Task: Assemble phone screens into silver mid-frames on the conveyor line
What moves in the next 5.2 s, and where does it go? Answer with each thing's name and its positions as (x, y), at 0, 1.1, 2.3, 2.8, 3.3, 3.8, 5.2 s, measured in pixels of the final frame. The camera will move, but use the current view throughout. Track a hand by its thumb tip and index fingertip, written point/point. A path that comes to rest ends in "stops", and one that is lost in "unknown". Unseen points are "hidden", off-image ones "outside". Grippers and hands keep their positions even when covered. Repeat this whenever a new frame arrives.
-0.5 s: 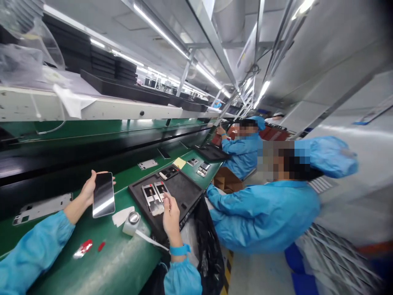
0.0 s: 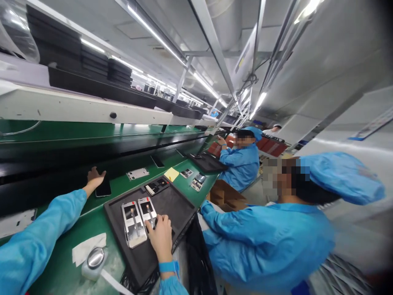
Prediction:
silver phone mid-frame: (16, 223) hidden (68, 264) (31, 253) outside (41, 257) (39, 258)
phone screen panel: (147, 212) (152, 208) outside outside outside outside outside
right hand: (149, 220)/(154, 218) (158, 210)/(161, 221) outside outside outside outside unknown

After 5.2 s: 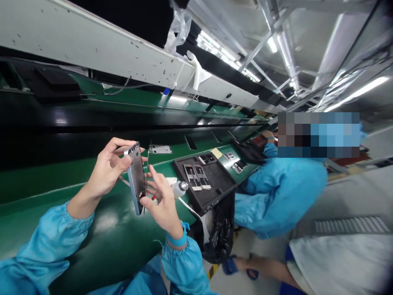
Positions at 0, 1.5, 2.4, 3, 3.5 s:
silver phone mid-frame: (136, 179) (138, 201) (120, 179) (120, 169) (125, 172)
phone screen panel: (147, 174) (139, 202) (120, 179) (120, 169) (125, 172)
left hand: (136, 158)/(134, 147) (149, 172)/(163, 171) (100, 131)/(131, 136) (99, 129)/(119, 132) (102, 133)/(125, 135)
right hand: (140, 199)/(147, 165) (159, 174)/(148, 190) (141, 208)/(132, 222) (133, 194)/(131, 212) (147, 190)/(139, 209)

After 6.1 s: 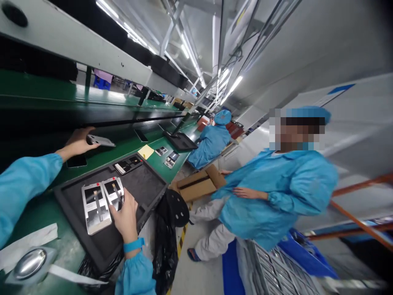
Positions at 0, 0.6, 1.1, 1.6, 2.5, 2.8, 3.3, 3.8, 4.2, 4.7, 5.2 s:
phone screen panel: hidden (110, 197) (31, 217) hidden hidden hidden hidden hidden hidden hidden hidden
left hand: (97, 137)/(95, 129) outside unknown

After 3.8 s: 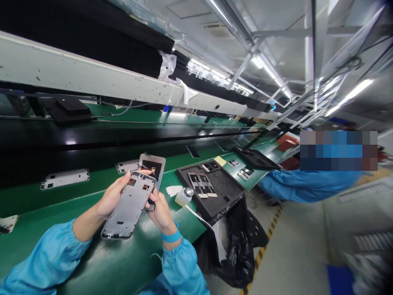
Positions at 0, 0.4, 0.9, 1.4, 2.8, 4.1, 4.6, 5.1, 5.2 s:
silver phone mid-frame: (129, 206) (124, 192) (126, 184) (126, 185) (133, 210) (132, 214) (113, 183) stops
phone screen panel: (151, 176) (157, 191) (150, 198) (145, 197) (133, 210) (132, 214) (113, 183) stops
left hand: (133, 170)/(150, 171) (119, 157)/(132, 157) (110, 160)/(121, 149) (115, 164)/(118, 153) (132, 165)/(150, 175) (134, 177)/(152, 183) (98, 148)/(106, 145) (94, 150)/(100, 145) (90, 151)/(96, 147)
right hand: (153, 186)/(143, 192) (163, 199)/(143, 195) (143, 226)/(145, 197) (139, 225)/(141, 197) unknown

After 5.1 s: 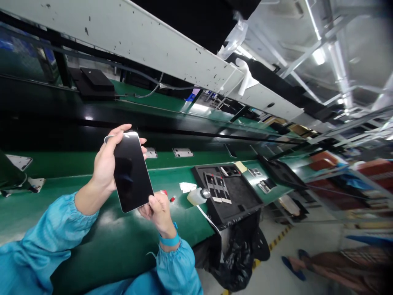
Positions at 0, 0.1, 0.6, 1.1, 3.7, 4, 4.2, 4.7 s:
silver phone mid-frame: (131, 172) (130, 169) (134, 175) (133, 173) (166, 150) stops
phone screen panel: (131, 172) (130, 169) (134, 175) (133, 173) (166, 150) stops
silver phone mid-frame: (183, 152) (183, 152) (183, 152) (183, 152) (211, 147) (176, 154) (155, 170) (166, 198)
phone screen panel: (223, 188) (223, 188) (223, 188) (223, 188) (224, 184) (230, 179) (243, 178) (185, 170)
left hand: (123, 131)/(129, 127) (120, 131)/(125, 128) (120, 134)/(125, 131) (122, 129)/(127, 128) (215, 143)/(208, 137) (177, 128)/(174, 133) (150, 141)/(165, 144) (172, 171)/(184, 167)
right hand: (149, 196)/(147, 218) (138, 202)/(139, 222) (126, 215)/(124, 231) (156, 193)/(149, 217) (222, 184)/(231, 187) (229, 181)/(232, 181) (236, 168)/(235, 177) (206, 172)/(195, 162)

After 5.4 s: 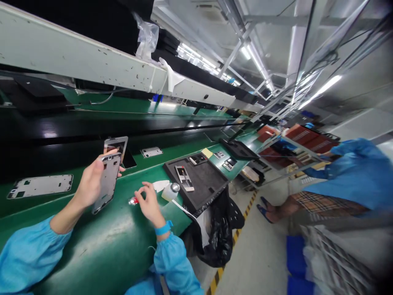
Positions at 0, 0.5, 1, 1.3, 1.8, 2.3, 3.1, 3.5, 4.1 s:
silver phone mid-frame: (107, 184) (104, 205) (106, 186) (101, 180) (105, 182) (112, 189) (116, 220) (121, 208) (102, 186)
phone screen panel: (116, 151) (132, 174) (145, 183) (130, 194) (125, 188) (117, 187) (116, 220) (121, 208) (102, 186)
left hand: (101, 158)/(117, 153) (94, 161)/(132, 165) (82, 152)/(108, 153) (80, 151)/(99, 146) (90, 157)/(102, 150) (111, 171)/(111, 159) (117, 176)/(135, 184) (114, 167)/(125, 171) (66, 153)/(93, 150)
right hand: (137, 189)/(139, 195) (153, 184)/(132, 183) (146, 202)/(141, 183) (132, 217)/(129, 190) (125, 216)/(125, 184) (111, 210)/(123, 175) (140, 180)/(132, 200) (134, 184)/(127, 196) (110, 212)/(116, 224)

